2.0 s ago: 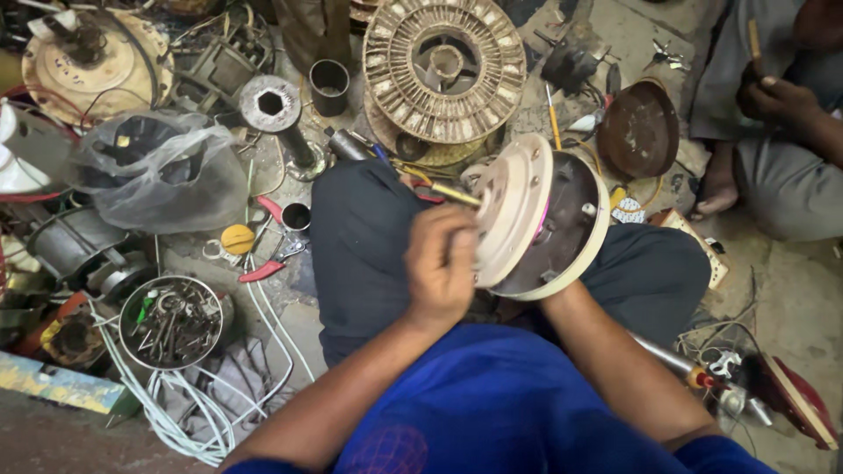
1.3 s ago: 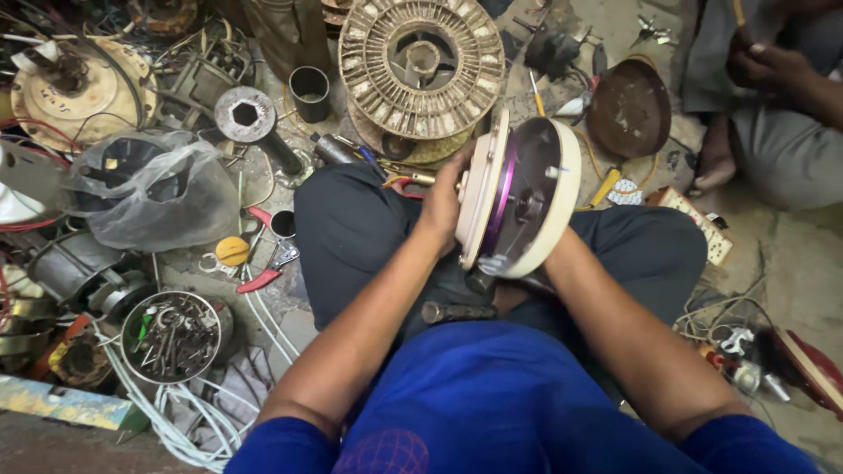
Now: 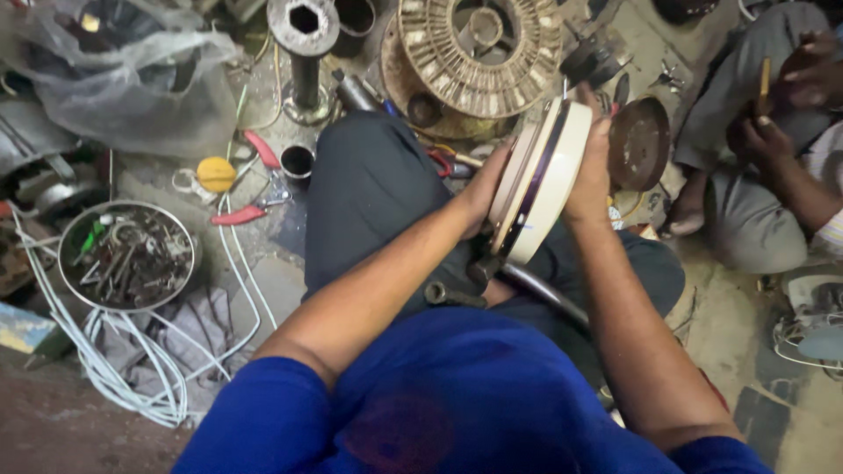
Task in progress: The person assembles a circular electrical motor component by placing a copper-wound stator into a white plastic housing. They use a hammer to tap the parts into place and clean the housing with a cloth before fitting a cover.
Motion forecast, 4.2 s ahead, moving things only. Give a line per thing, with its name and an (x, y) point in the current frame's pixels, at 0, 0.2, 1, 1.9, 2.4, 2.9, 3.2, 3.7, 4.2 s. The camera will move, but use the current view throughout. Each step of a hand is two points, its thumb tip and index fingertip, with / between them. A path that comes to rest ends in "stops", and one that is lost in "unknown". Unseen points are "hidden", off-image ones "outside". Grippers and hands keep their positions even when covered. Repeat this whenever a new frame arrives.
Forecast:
copper-wound stator with cream end plate and shaft: (522, 180) (526, 176) (541, 198) (542, 205) (517, 190) (510, 182) (505, 175) (503, 160) (502, 150)
round white motor housing: (552, 182) (553, 178) (600, 207) (576, 221) (551, 201) (541, 191) (540, 194) (539, 201) (527, 202)
left hand: (509, 140)/(546, 154) (506, 141)/(544, 150) (523, 162)/(536, 119) (520, 167)/(548, 131) (499, 155)/(529, 135) (499, 146)/(535, 142) (496, 144)/(526, 148) (499, 154)/(522, 162) (500, 153)/(526, 161)
right hand: (607, 125)/(581, 92) (600, 131)/(564, 114) (564, 154)/(538, 147) (549, 167)/(522, 162) (558, 163)/(520, 164) (585, 145)/(540, 140) (598, 158)/(560, 146) (617, 168)/(566, 145) (596, 125)/(554, 134)

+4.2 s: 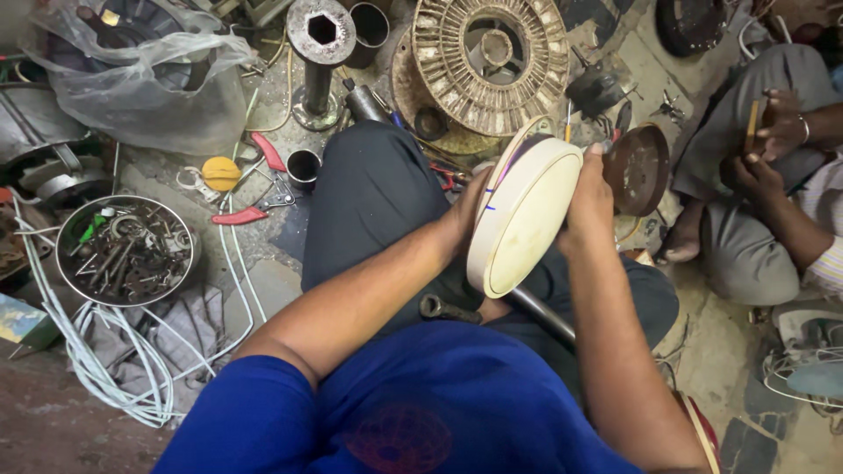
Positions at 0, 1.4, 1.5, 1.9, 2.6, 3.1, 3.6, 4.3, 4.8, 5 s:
copper-wound stator with cream end plate and shaft: (506, 165) (501, 189) (499, 199) (491, 194) (508, 200) (503, 202) (502, 198) (468, 197) stops
round white motor housing: (528, 217) (527, 225) (531, 221) (532, 207) (537, 211) (533, 212) (532, 208) (521, 202) (514, 201) (510, 203)
left hand: (504, 167)/(529, 177) (497, 167)/(525, 178) (498, 167)/(526, 178) (501, 172)/(531, 184) (504, 170)/(534, 183) (504, 174)/(530, 185) (502, 172)/(528, 184) (525, 178)/(556, 198) (531, 182)/(563, 206) (534, 183)/(567, 208)
right hand: (599, 146)/(557, 153) (558, 220)/(524, 209) (557, 218)/(525, 206) (571, 210)/(543, 195) (582, 195)/(543, 175) (578, 195)/(551, 167) (578, 189)/(548, 174) (578, 143)/(592, 89) (521, 197)/(556, 128) (513, 206)/(549, 131)

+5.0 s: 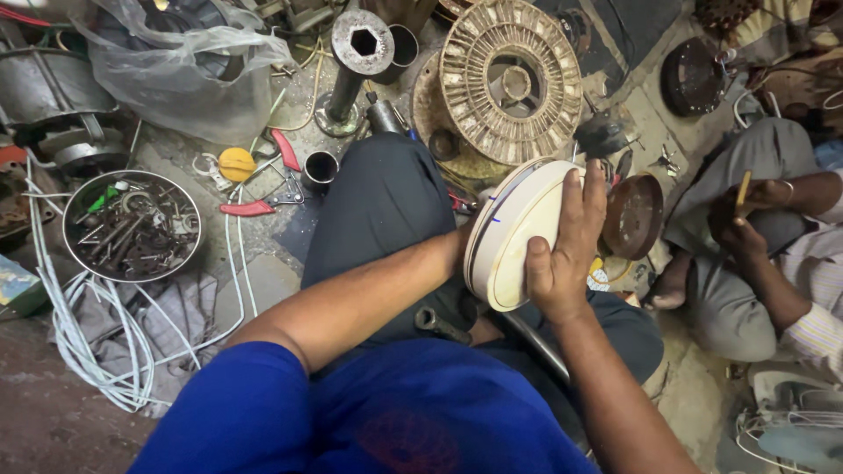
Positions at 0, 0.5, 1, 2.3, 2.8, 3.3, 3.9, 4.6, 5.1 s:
copper-wound stator with cream end plate and shaft: (479, 224) (479, 231) (495, 237) outside (374, 36) (373, 19) hidden hidden hidden
round white motor housing: (528, 234) (539, 242) (544, 249) outside outside outside outside (358, 22) (334, 24)
left hand: (551, 219)/(579, 248) (549, 220)/(585, 252) (512, 197)/(560, 222) outside outside outside outside outside outside
right hand: (537, 236)/(578, 172) (575, 233)/(605, 180) (594, 246)/(563, 210) outside outside outside outside (538, 240)/(540, 236) (507, 344)/(521, 324)

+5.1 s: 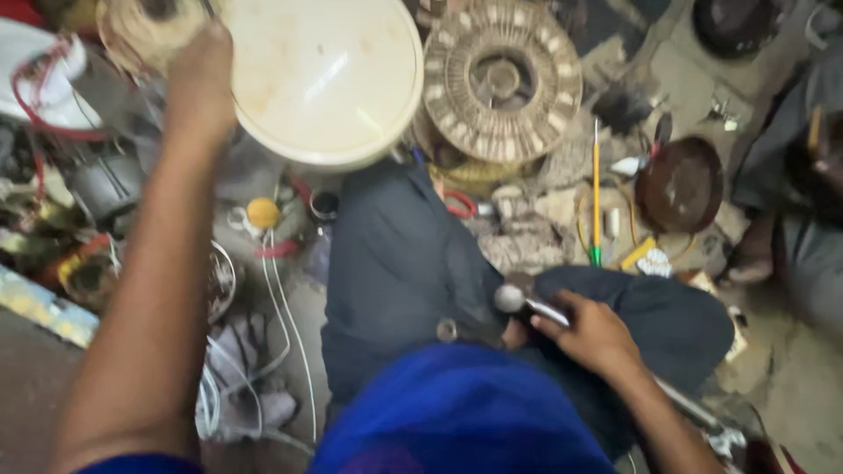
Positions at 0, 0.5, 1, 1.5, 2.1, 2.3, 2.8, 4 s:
round white motor housing: (320, 72) (350, 71) (353, 76) stops
metal-handled hammer: (547, 309) outside outside (296, 7) (304, 2) outside (292, 6) outside
left hand: (224, 39)/(243, 42) (240, 28)/(265, 23) (248, 33)/(269, 26) (247, 33)/(273, 35) (243, 34)/(272, 36) (241, 32)/(271, 34) (242, 29)/(271, 37) (241, 29)/(267, 44)
right hand: (541, 321)/(555, 302) (426, 53)/(429, 8) (380, 43)/(386, 1) (380, 47)/(391, 7) (386, 45)/(394, 4) (393, 36)/outside (373, 44)/outside (381, 36)/outside

